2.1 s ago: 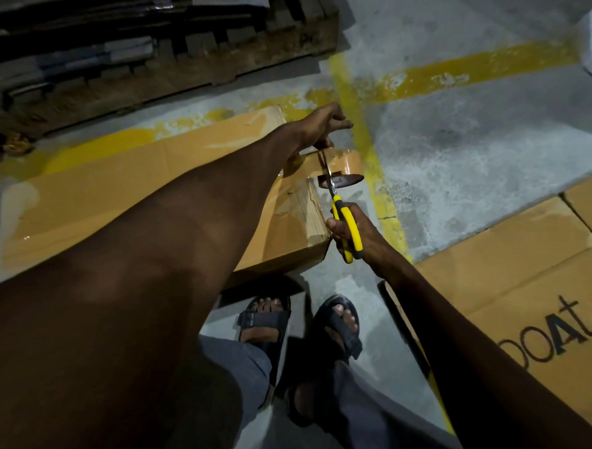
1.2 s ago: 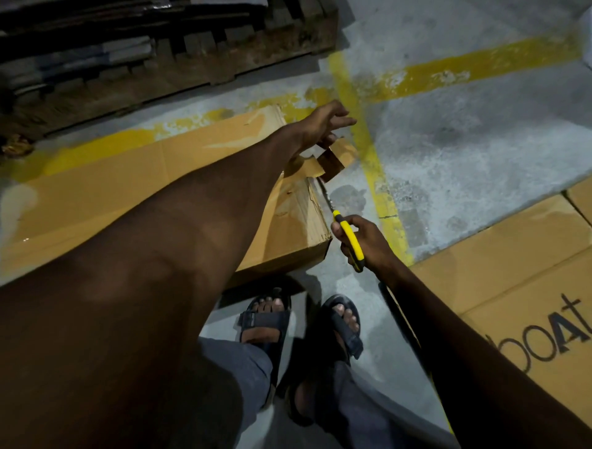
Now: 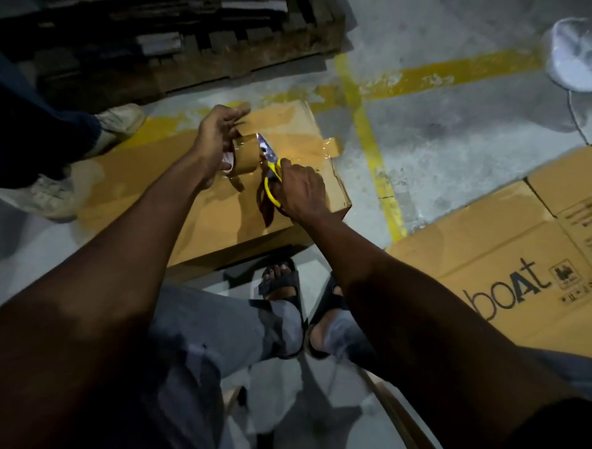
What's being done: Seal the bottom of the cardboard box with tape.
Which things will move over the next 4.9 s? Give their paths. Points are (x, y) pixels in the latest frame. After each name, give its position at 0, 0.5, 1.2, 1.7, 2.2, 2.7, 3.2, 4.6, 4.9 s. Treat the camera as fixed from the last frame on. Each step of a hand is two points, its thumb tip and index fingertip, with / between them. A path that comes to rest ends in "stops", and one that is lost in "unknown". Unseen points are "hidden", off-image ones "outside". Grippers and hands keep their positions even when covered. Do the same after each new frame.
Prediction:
brown cardboard box: (217, 199) (217, 199) (212, 190) (213, 191) (239, 185) (327, 150) (319, 151) stops
roll of brown packing tape: (241, 156) (248, 127) (194, 136) (84, 204) (114, 207) (215, 173) (194, 190) (178, 147) (177, 148)
yellow-handled scissors: (271, 169) (279, 179) (270, 166) (227, 157) (257, 151) (279, 136) (286, 143) stops
left hand: (233, 113)/(254, 111) (242, 96)/(259, 94) (173, 105)/(187, 103) (38, 175)/(40, 168) (79, 183)/(80, 170) (189, 145)/(191, 131) (182, 154)/(196, 124) (174, 105)/(179, 109) (183, 117)/(188, 119)
right hand: (277, 180)/(286, 170) (314, 157)/(324, 151) (259, 195)/(272, 170) (222, 182)/(226, 160) (250, 166)/(260, 142) (266, 154)/(269, 131) (194, 144)/(195, 164) (174, 146)/(174, 148) (171, 142)/(173, 144)

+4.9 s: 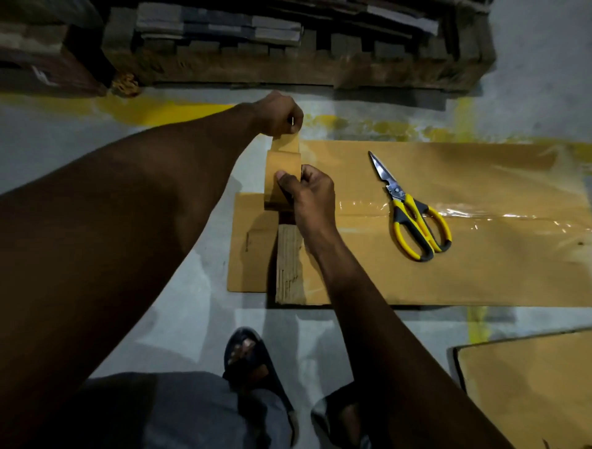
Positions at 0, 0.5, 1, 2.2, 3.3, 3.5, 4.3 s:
roll of brown packing tape: (282, 181) (283, 183) (281, 217) (279, 263) (269, 347) (271, 346) (278, 342)
left hand: (288, 132)/(292, 136) (300, 138)/(296, 136) (300, 146)/(291, 144) (275, 294)/(267, 276) (273, 338)/(267, 343) (274, 335)/(269, 344) (282, 331)/(278, 331)
right hand: (279, 172)/(278, 172) (282, 175)/(286, 198) (285, 229)/(287, 237) (305, 317)/(306, 272) (306, 301)/(300, 260) (305, 302)/(301, 260) (395, 267)/(400, 233)

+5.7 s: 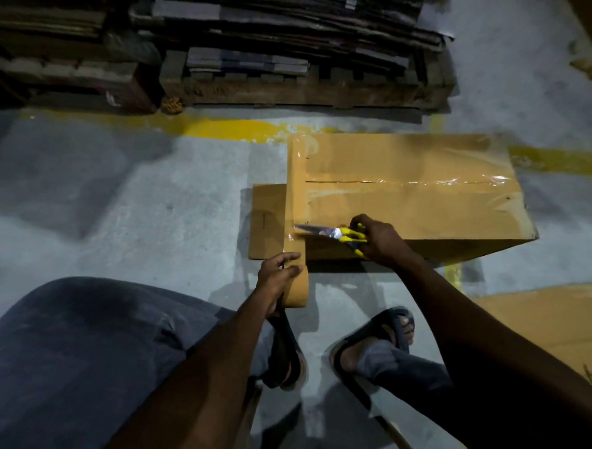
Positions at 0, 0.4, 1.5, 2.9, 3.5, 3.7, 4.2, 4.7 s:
roll of brown packing tape: (295, 285) (295, 285) (295, 288) (268, 185) (262, 170) (247, 181) (241, 178) (251, 172)
yellow-handled scissors: (342, 234) (360, 269) (335, 261) (350, 209) (358, 195) stops
left hand: (301, 266)/(301, 255) (300, 266)/(303, 260) (299, 269)/(303, 263) (260, 185)/(281, 159) (252, 160)/(279, 138) (238, 168)/(267, 149) (233, 168)/(259, 145) (242, 162)/(265, 138)
right hand: (350, 247)/(353, 227) (350, 285)/(355, 276) (336, 271)/(338, 261) (355, 222)/(371, 212) (296, 233)/(308, 202) (291, 245)/(303, 202) (284, 245)/(292, 210) (278, 212)/(286, 201)

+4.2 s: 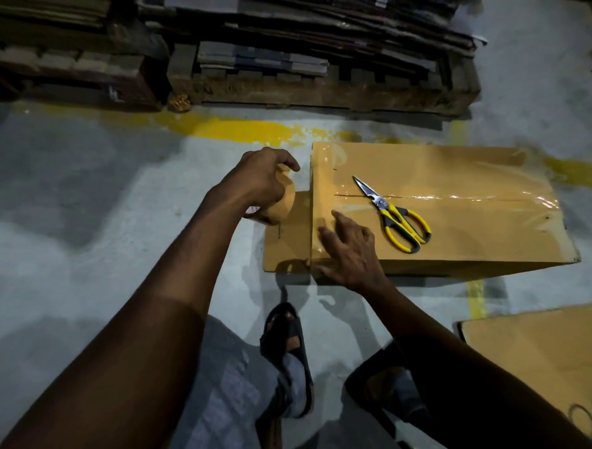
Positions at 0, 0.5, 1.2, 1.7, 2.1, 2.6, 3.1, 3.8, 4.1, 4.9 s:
roll of brown packing tape: (276, 199) (286, 193) (296, 177) (297, 181) (283, 184) (292, 191) (294, 191) (284, 185) (280, 183) (362, 189)
left hand: (268, 188)/(296, 162) (278, 181)/(303, 154) (285, 170)/(307, 142) (288, 172)/(307, 146) (276, 171)/(295, 145) (287, 176)/(308, 151) (293, 174)/(312, 148) (275, 170)/(296, 140) (271, 173)/(291, 142) (361, 187)/(386, 155)
right hand: (314, 268)/(322, 229) (308, 232)/(314, 217) (311, 158)/(327, 141) (308, 154)/(319, 155) (306, 179)/(317, 182) (318, 281)/(313, 252) (316, 262)/(315, 244) (305, 221)/(319, 201) (297, 217)/(307, 207) (434, 203)/(443, 192)

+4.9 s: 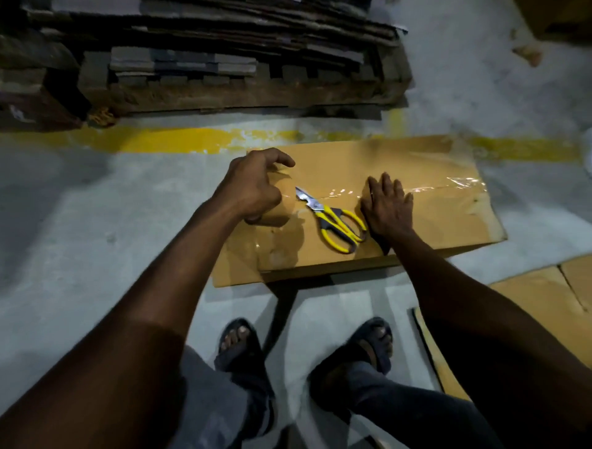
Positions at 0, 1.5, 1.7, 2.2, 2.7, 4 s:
brown cardboard box: (370, 204) (259, 211) stops
roll of brown packing tape: (276, 200) (338, 218) (347, 220) (397, 174) (395, 163) (409, 253)
left hand: (273, 199)/(296, 162) (338, 206)/(347, 185) (346, 209)/(353, 188) (373, 149)/(386, 143) (361, 146)/(374, 142) (360, 155)/(359, 157)
right hand: (366, 199)/(376, 186) (350, 218)/(355, 198) (361, 219)/(362, 196) (400, 172)/(409, 185) (400, 151)/(404, 161) (414, 248)/(412, 268)

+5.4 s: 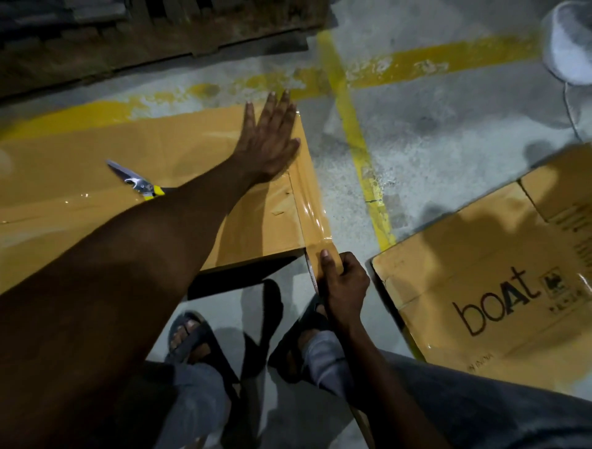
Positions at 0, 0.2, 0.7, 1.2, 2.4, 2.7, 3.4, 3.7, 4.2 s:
brown cardboard box: (134, 199) (134, 199) (152, 208) (117, 192) (116, 187) stops
roll of brown packing tape: (325, 264) (325, 269) (326, 275) (286, 259) (268, 272) (279, 264) (279, 282) (277, 286) (283, 281)
yellow-handled scissors: (153, 192) (153, 192) (153, 192) (153, 192) (165, 199) (217, 202) (295, 225) (363, 260) (259, 214)
left hand: (294, 137)/(287, 105) (301, 165)/(293, 131) (313, 251)/(315, 210) (242, 235)/(263, 202) (220, 279)/(214, 263) (295, 281)/(278, 269) (289, 282)/(281, 272) (277, 280)/(279, 277) (292, 282)/(289, 276)
right hand: (328, 249)/(332, 275) (327, 249)/(332, 273) (327, 253)/(333, 274) (286, 244)/(294, 255) (196, 205)/(200, 173) (242, 206)/(236, 182) (309, 236)/(312, 214) (355, 273)/(352, 240) (262, 215)/(266, 187)

